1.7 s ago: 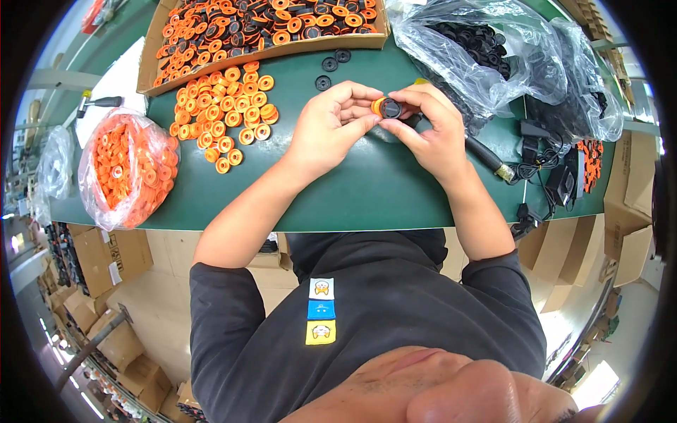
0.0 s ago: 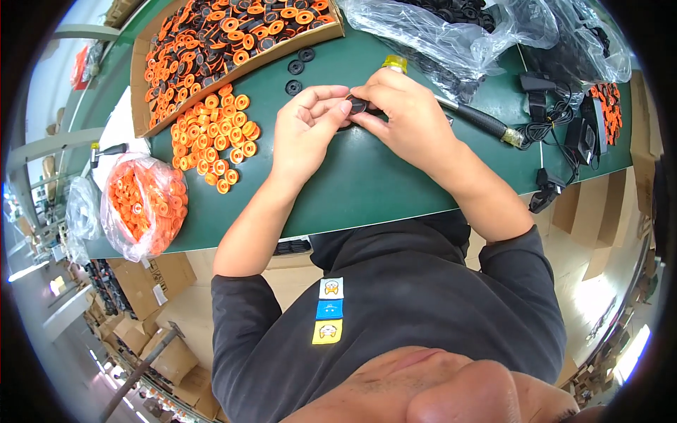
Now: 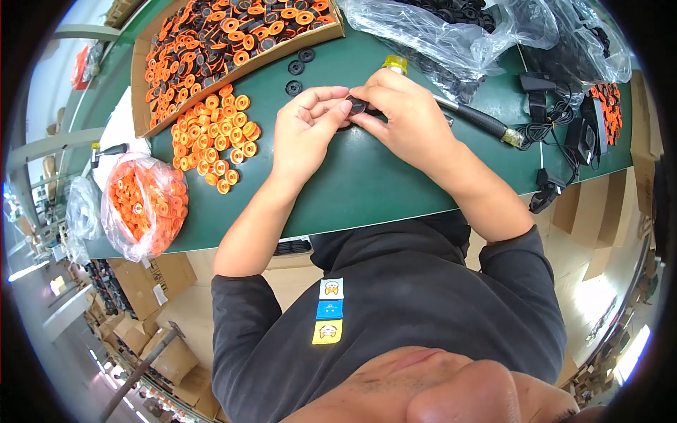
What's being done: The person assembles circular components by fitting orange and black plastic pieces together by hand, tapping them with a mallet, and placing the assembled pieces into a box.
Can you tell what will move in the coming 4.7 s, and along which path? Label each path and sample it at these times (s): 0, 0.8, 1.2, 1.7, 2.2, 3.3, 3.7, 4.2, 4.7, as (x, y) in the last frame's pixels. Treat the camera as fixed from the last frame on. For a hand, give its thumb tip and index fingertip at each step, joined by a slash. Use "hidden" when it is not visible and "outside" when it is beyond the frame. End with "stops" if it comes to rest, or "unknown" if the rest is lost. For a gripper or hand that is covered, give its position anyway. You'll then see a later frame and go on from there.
mallet with yellow and black head: (451, 105) (451, 105) (451, 105) (451, 105) (451, 105) (451, 105) (425, 113) (381, 145) (389, 135)
black plastic disc: (358, 105) (356, 106) (355, 105) (349, 99) (351, 103) (357, 124) stops
orange plastic disc: hidden hidden hidden (350, 94) (351, 98) (355, 128) stops
left hand: (346, 106)/(349, 92) (338, 99)/(351, 94) (344, 103)/(348, 93) (341, 105)/(343, 87) (344, 108)/(347, 96) (353, 112)/(353, 106) (316, 93)/(312, 82) stops
right hand: (357, 118)/(357, 96) (356, 121)/(356, 99) (354, 118)/(353, 93) (353, 110)/(348, 91) (354, 112)/(349, 101) (424, 74)/(429, 68) (451, 114)/(452, 103) (424, 143)/(418, 128) (424, 138)/(412, 117)

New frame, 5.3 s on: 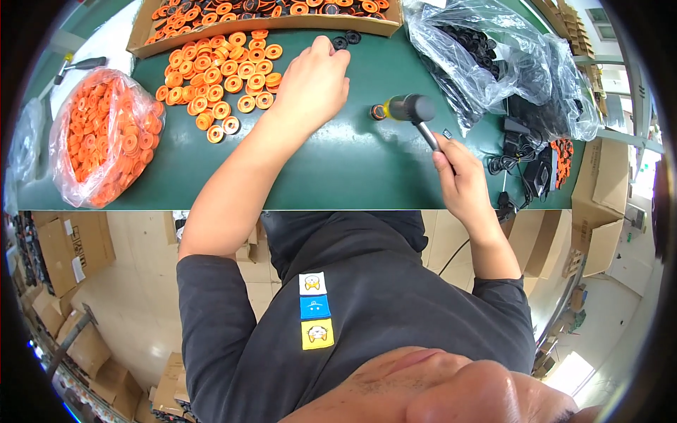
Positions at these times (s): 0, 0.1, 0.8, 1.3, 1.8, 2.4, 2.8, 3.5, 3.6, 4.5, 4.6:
mallet with yellow and black head: (432, 141) (428, 145) (449, 119) (456, 120) stops
black plastic disc: (378, 111) (378, 111) (379, 111) (395, 91) (402, 103) (381, 73) hidden hidden hidden hidden hidden
orange plastic disc: (378, 113) (378, 113) (380, 113) (398, 95) (404, 106) (386, 77) hidden hidden hidden hidden hidden
black plastic disc: (331, 59) (331, 59) (331, 59) (331, 59) (331, 59) (331, 59) (331, 59) (331, 59) (331, 59) (392, 89) (393, 90)
left hand: (342, 78)/(342, 62) (342, 79)/(342, 63) (374, 122)/(376, 101) (384, 103)/(387, 90) (385, 109)/(399, 94) (369, 78)/(382, 53) (307, 10)/outside (305, 57)/(294, 43) (311, 61)/(307, 49) (371, 78)/(383, 77) (370, 75)/(385, 78)
right hand: (431, 157)/(427, 138) (434, 154)/(431, 136) (445, 124)/(447, 111) (395, 101)/(393, 85) (391, 114)/(394, 98) (385, 123)/(373, 118) (383, 124)/(375, 129) (357, 108)/(347, 93) (348, 91)/(336, 73) (384, 104)/(389, 81) (386, 104)/(392, 81)

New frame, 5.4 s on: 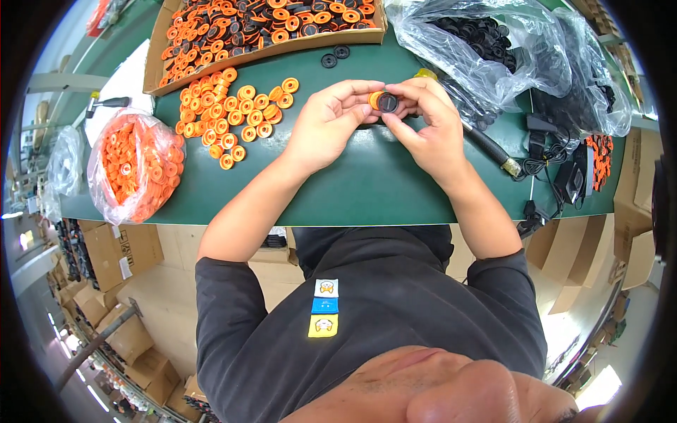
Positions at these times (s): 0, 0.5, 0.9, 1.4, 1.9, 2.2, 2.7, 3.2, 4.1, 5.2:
black plastic disc: (387, 103) (384, 105) (382, 107) (380, 110) (379, 110) (382, 107) (381, 111) (381, 113) (378, 115) (381, 107)
left hand: (367, 105)/(382, 85) (369, 108)/(385, 90) (367, 109)/(381, 91) (364, 111)/(376, 93) (364, 108)/(374, 92) (366, 109)/(376, 93) (366, 110)/(378, 94) stops
right hand: (386, 116)/(388, 90) (386, 117)/(384, 94) (382, 119)/(379, 94) (380, 122)/(380, 100) (381, 123)/(382, 100) (383, 120)/(384, 97) (383, 124)/(382, 101) (381, 126)/(382, 105) (378, 128)/(379, 105) (385, 118)/(384, 103)

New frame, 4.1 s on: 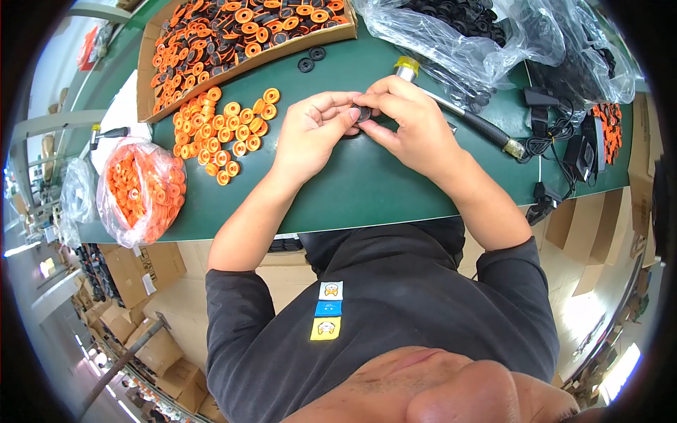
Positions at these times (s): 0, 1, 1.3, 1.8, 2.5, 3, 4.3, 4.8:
mallet with yellow and black head: (455, 109) (455, 109) (455, 109) (455, 109) (421, 129) (406, 147) (419, 145) (416, 133)
black plastic disc: (362, 113) (362, 105) (362, 104) (368, 115) (376, 127) stops
orange plastic disc: hidden (364, 99) (364, 98) (369, 117) (377, 129) stops
left hand: (356, 110)/(362, 97) (356, 114)/(360, 93) (357, 110)/(361, 95) (363, 112)/(366, 105) (343, 89)/(350, 78) (347, 94)/(351, 78) (345, 95)/(349, 77) (352, 127)/(363, 101)
right hand: (364, 126)/(359, 103) (367, 115)/(365, 99) (366, 112)/(364, 101) (421, 66)/(421, 57) (442, 143)/(443, 135) (428, 156)/(423, 139) (436, 157)/(431, 138) (431, 141)/(428, 126)

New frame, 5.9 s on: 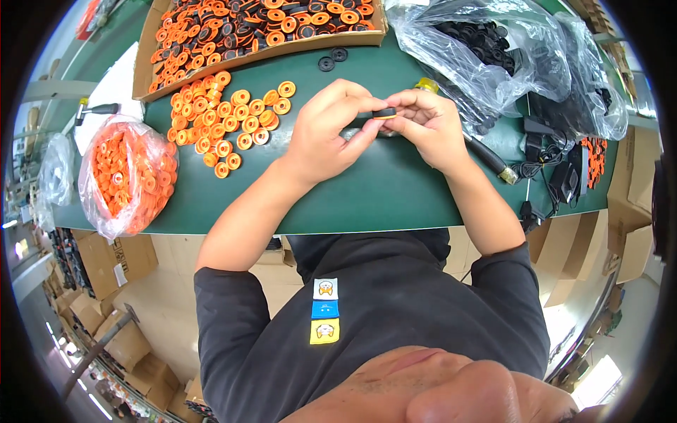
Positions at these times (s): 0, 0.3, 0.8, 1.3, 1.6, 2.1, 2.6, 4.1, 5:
black plastic disc: (384, 112) (384, 73) (383, 25) hidden hidden hidden hidden hidden hidden
orange plastic disc: (384, 117) (382, 76) (378, 24) hidden hidden hidden hidden hidden hidden
black plastic disc: (326, 63) (326, 63) (326, 63) (326, 63) (326, 63) (326, 63) (326, 63) (369, 146) (387, 180)
left hand: (377, 120)/(381, 105) (387, 116)/(394, 95) (359, 58)/(352, 54) (339, 164)/(336, 164) (331, 171)/(323, 180) (307, 231)/(309, 213) (321, 220)/(326, 207) (195, 155)/(193, 146) (362, 183)/(372, 169)
right hand: (387, 120)/(381, 102) (403, 108)/(402, 90) (383, 29)/(381, 20) (372, 132)/(372, 139) (353, 147)/(368, 142) (369, 152)/(392, 155) (367, 166)/(383, 170) (369, 152)/(356, 135) (383, 186)/(377, 161)

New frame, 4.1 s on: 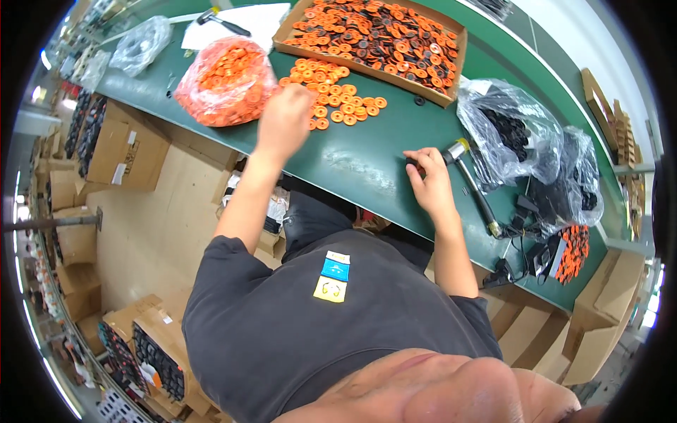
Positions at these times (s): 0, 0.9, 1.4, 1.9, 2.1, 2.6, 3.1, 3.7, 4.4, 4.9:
black plastic disc: (413, 162) (418, 183) (413, 186) (415, 185) (413, 187) (414, 189) (410, 189) stops
left hand: (303, 102)/(307, 95) (398, 183)/(405, 180) (399, 182)/(407, 176) (400, 189)/(407, 175) (400, 190)/(406, 178) (399, 192)/(407, 179) (395, 190)/(404, 179) (393, 190)/(402, 178) (391, 191)/(402, 178) (400, 190)/(406, 177)
right hand: (409, 169)/(407, 153) (411, 191)/(415, 172) (407, 195)/(415, 178) (410, 194)/(415, 175) (408, 197)/(413, 178) (408, 196)/(415, 180) (404, 198)/(411, 182) stops

